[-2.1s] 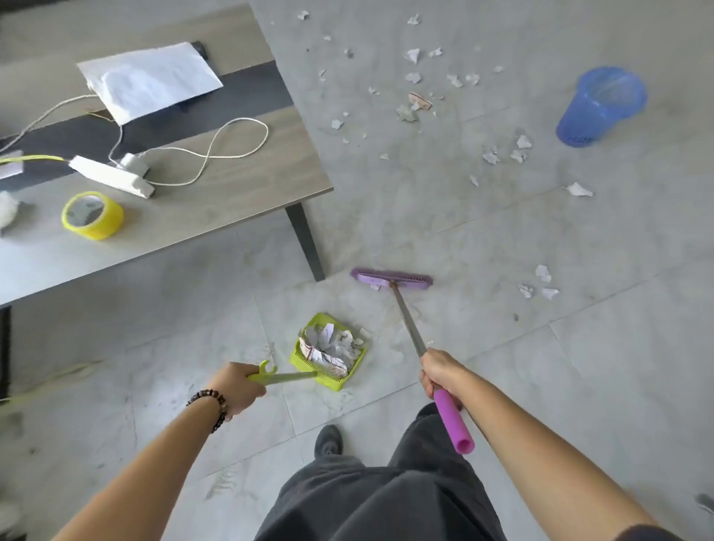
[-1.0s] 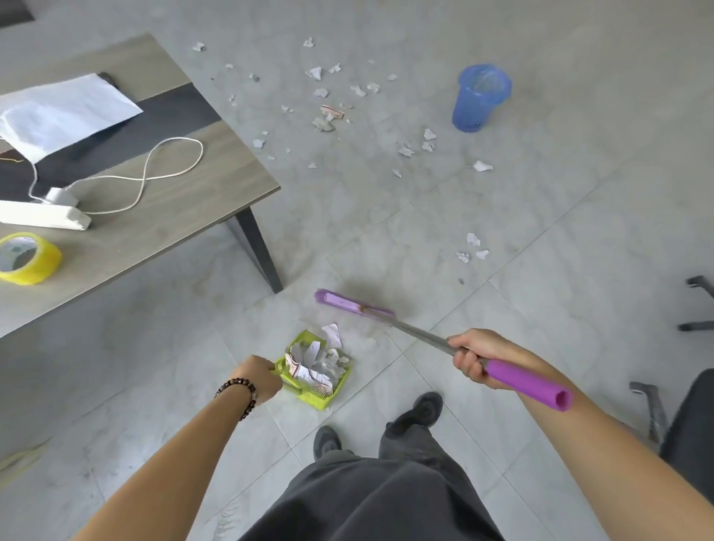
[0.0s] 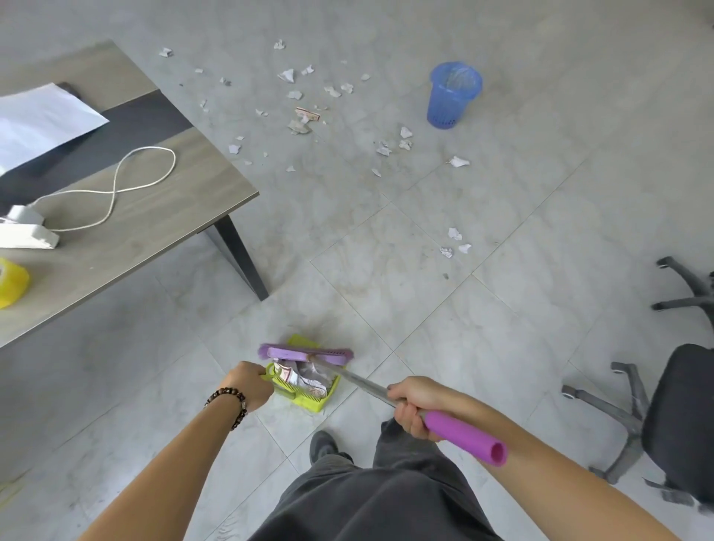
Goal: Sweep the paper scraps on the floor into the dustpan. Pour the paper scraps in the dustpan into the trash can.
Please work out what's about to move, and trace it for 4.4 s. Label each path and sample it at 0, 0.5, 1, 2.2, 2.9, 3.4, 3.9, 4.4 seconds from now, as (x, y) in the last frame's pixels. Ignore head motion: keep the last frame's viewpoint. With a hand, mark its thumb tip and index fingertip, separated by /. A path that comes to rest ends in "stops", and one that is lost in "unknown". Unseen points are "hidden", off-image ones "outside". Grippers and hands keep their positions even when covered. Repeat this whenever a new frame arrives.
purple broom with metal handle: (370, 388) (456, 333) (579, 221) (582, 37) (607, 4) (571, 23) (567, 19) (562, 25)
lime green long-handled dustpan: (301, 378) (376, 306) (485, 210) (510, 27) outside outside outside outside
heap of crumpled paper scraps: (303, 376) (369, 305) (453, 217) (486, 65) outside outside (507, 4) (505, 2)
left hand: (260, 389)/(268, 392) (339, 330)/(348, 331) (438, 239)/(440, 244) (478, 53)/(484, 54) outside outside (515, 8)/(504, 14) (524, 13)/(522, 12)
right hand: (390, 398)/(400, 406) (478, 345)/(467, 344) (594, 243)/(597, 245) (595, 49)/(590, 51) (601, 20)/(611, 13) (567, 36)/(575, 24) (567, 23)/(571, 21) (565, 31)/(569, 27)

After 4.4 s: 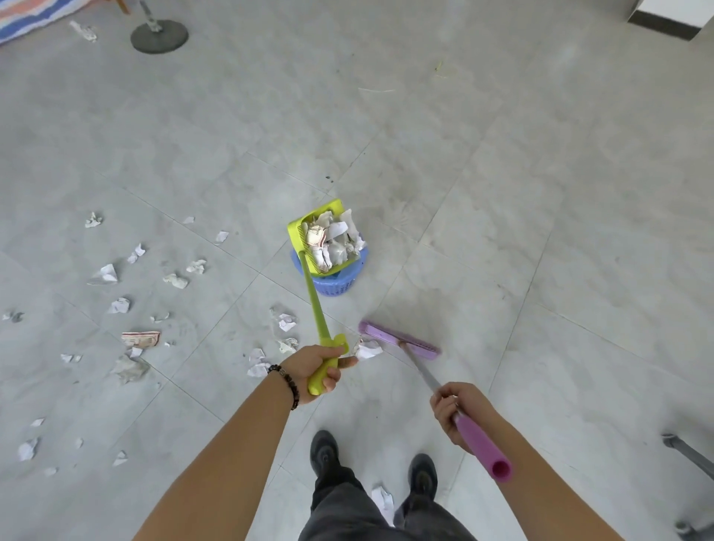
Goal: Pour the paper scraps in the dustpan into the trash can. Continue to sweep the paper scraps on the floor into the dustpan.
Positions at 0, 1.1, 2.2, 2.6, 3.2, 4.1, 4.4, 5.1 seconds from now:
purple broom with metal handle: (426, 377) (434, 378) (437, 386) (437, 390) (440, 400) (447, 525) outside outside
lime green long-handled dustpan: (324, 242) (336, 237) (334, 241) (335, 255) (318, 246) (260, 501) outside outside
heap of crumpled paper scraps: (332, 240) (345, 257) (337, 272) stops
crumpled white paper scrap: (368, 349) (368, 349) (368, 349) (368, 349) (368, 349) (371, 400) (356, 443) outside
crumpled white paper scrap: (383, 501) (383, 501) (383, 501) (383, 501) (383, 501) (383, 501) (383, 501) outside
left hand: (346, 353)/(342, 354) (305, 404)/(297, 393) (305, 422)/(300, 418) (303, 424)/(300, 425) (314, 427)/(308, 430) outside outside outside
right hand: (435, 393)/(441, 393) (438, 393)/(446, 393) (440, 410)/(443, 411) (438, 413)/(443, 412) (452, 425)/(450, 422) outside outside outside

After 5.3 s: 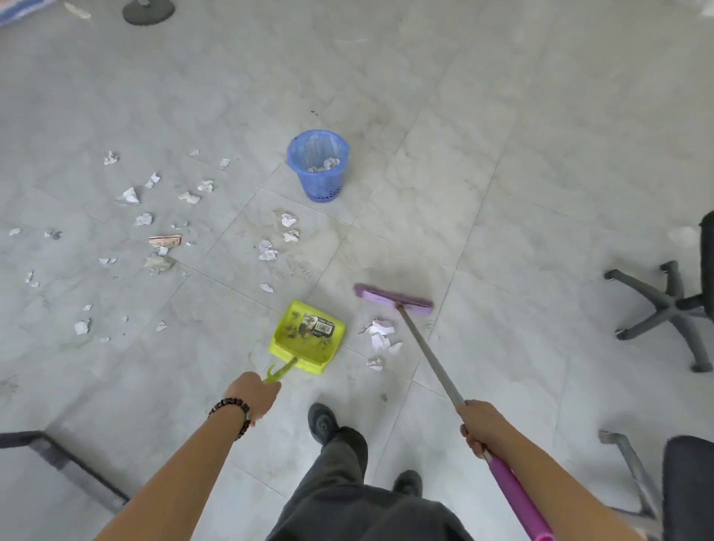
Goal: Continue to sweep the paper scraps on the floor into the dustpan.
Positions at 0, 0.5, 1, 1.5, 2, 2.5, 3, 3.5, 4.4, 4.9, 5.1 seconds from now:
purple broom with metal handle: (442, 377) (461, 400) (419, 492) (432, 446) (404, 522) (398, 441) (365, 533) outside (307, 237) (238, 178) (225, 177)
lime green long-handled dustpan: (307, 338) (375, 442) (342, 452) (335, 458) (325, 472) (340, 510) outside outside (225, 292) (185, 235) (172, 224)
crumpled white paper scrap: (379, 328) (379, 328) (365, 369) (350, 412) (351, 426) (330, 446) (309, 527) (293, 516) hidden hidden hidden
crumpled white paper scrap: (379, 342) (379, 342) (372, 379) (364, 418) (352, 425) (339, 432) (312, 510) hidden hidden hidden hidden
crumpled white paper scrap: (288, 220) (288, 220) (288, 220) (288, 220) (288, 220) (288, 220) (288, 220) (288, 220) (288, 220) (288, 220) (203, 155)
left hand: (272, 385)/(260, 399) (307, 464)/(295, 483) (301, 480)/(298, 485) (294, 492)/(295, 485) (294, 494)/(291, 501) outside outside outside (200, 360)/(200, 366) (155, 281)/(160, 285) (140, 262)/(141, 263)
right hand: (465, 416)/(462, 422) (471, 426)/(469, 428) outside (455, 479)/(443, 467) (425, 538)/outside (419, 471)/(414, 472) outside/(385, 534) outside (324, 265)/(326, 266) (247, 200)/(245, 199) (235, 194)/(230, 198)

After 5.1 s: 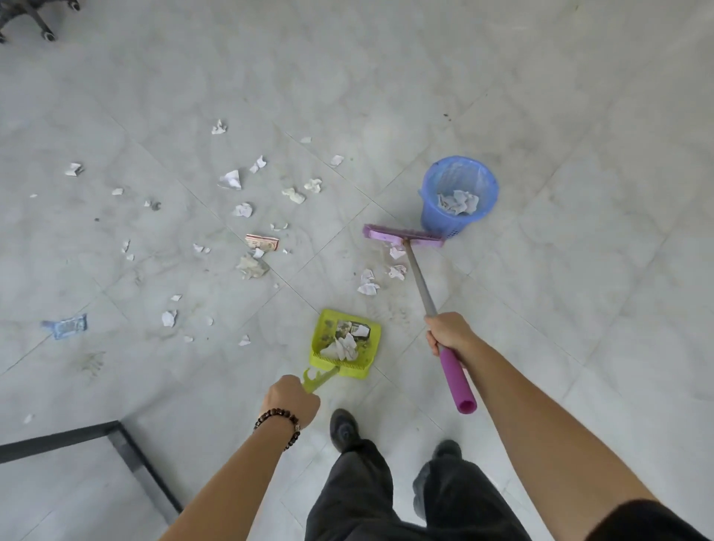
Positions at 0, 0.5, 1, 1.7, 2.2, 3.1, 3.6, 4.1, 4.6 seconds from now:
purple broom with metal handle: (425, 296) (429, 339) (414, 321) (431, 383) (392, 432) (228, 354) (125, 305) (140, 283) (166, 339)
lime green long-handled dustpan: (344, 345) (353, 332) (346, 353) (333, 388) (328, 405) (180, 426) (128, 396) (122, 359) (112, 407)
crumpled white paper scrap: (397, 252) (382, 285) (373, 294) (348, 368) (333, 387) hidden hidden hidden hidden
crumpled white paper scrap: (397, 272) (403, 290) (392, 309) (361, 367) hidden hidden hidden hidden hidden
crumpled white paper scrap: (368, 283) (362, 296) (356, 308) (329, 375) hidden hidden hidden hidden hidden
left hand: (304, 399)/(304, 401) (329, 374)/(328, 374) (285, 405)/(288, 407) (291, 436)/(294, 438) (299, 449)/(297, 444) (163, 508)/(167, 515) (110, 467)/(121, 455) (122, 448)/(131, 435) (106, 472)/(116, 471)
right hand: (431, 322)/(430, 336) (441, 366)/(445, 374) (425, 342)/(426, 355) (453, 388)/(459, 401) (405, 448)/(412, 457) (259, 359)/(263, 364) (147, 310)/(155, 314) (170, 279)/(178, 291) (189, 334)/(199, 341)

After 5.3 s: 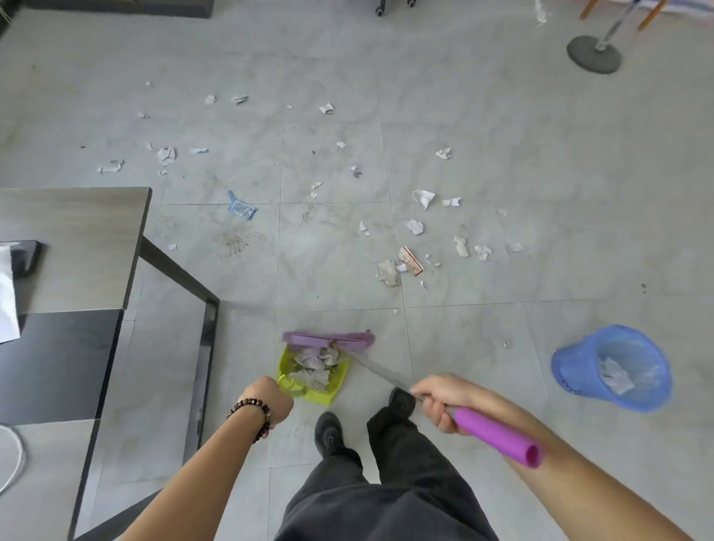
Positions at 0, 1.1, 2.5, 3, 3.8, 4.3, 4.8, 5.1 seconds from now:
purple broom with metal handle: (390, 377) (559, 329) (474, 298) (514, 239) (463, 241) (445, 171) (406, 194) (432, 190)
lime green long-handled dustpan: (312, 373) (411, 298) (386, 307) (422, 247) (392, 224) (359, 198) stops
red-striped paper wrapper: (411, 260) (411, 260) (411, 260) (411, 260) (396, 222) (359, 189) hidden hidden
left hand: (273, 405)/(278, 409) (362, 319)/(364, 321) (346, 313)/(348, 311) (374, 261)/(377, 266) (346, 218)/(347, 223) (316, 209)/(319, 212) stops
right hand: (414, 395)/(426, 401) (553, 351)/(552, 351) (490, 322)/(494, 326) (512, 260)/(508, 257) (478, 252)/(477, 254) (443, 194)/(447, 189) (410, 214)/(409, 213) (450, 202)/(457, 199)

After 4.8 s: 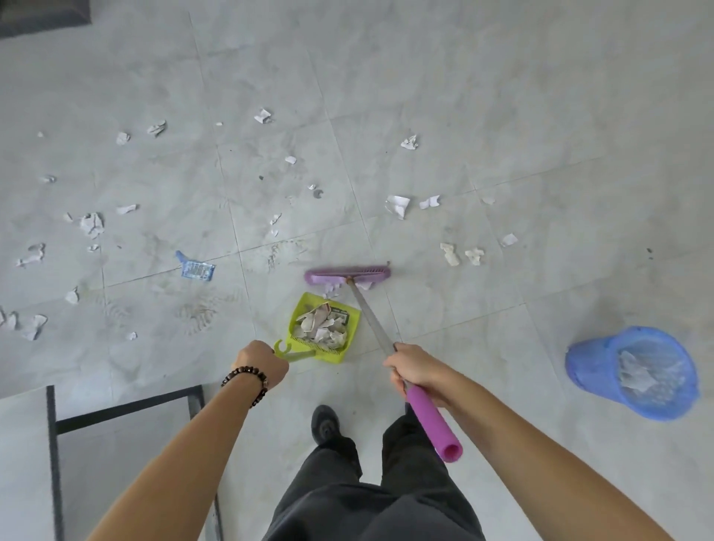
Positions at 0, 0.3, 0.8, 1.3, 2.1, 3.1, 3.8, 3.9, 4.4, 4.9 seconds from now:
purple broom with metal handle: (380, 335) (415, 354) (492, 333) (618, 241) (584, 277) (561, 263) (524, 168) (518, 146) (496, 122) (524, 169)
lime green long-handled dustpan: (322, 329) (317, 342) (373, 313) (482, 250) (493, 232) (472, 219) (428, 179) (431, 172) (443, 158) (435, 169)
cream paper scrap: (450, 254) (450, 254) (450, 254) (450, 254) (458, 248) (422, 267) hidden hidden hidden hidden
folded white paper scrap: (398, 205) (398, 205) (398, 205) (398, 205) (398, 205) (398, 205) (398, 205) (398, 205) (398, 205) (466, 133)
left hand: (270, 367)/(274, 372) (271, 373)/(276, 378) (322, 338)/(324, 343) (424, 277)/(423, 283) (438, 243)/(439, 248) (435, 215)/(432, 217) (385, 195)/(388, 199) (389, 190)/(391, 192) (397, 182)/(393, 183) (383, 184)/(384, 192)
right hand: (391, 368)/(390, 365) (443, 371)/(451, 368) (485, 360)/(492, 365) (600, 264)/(598, 263) (598, 317)/(583, 321) (577, 280)/(577, 287) (530, 193)/(529, 194) (527, 168)/(519, 175) (517, 150)/(504, 151) (541, 186)/(534, 194)

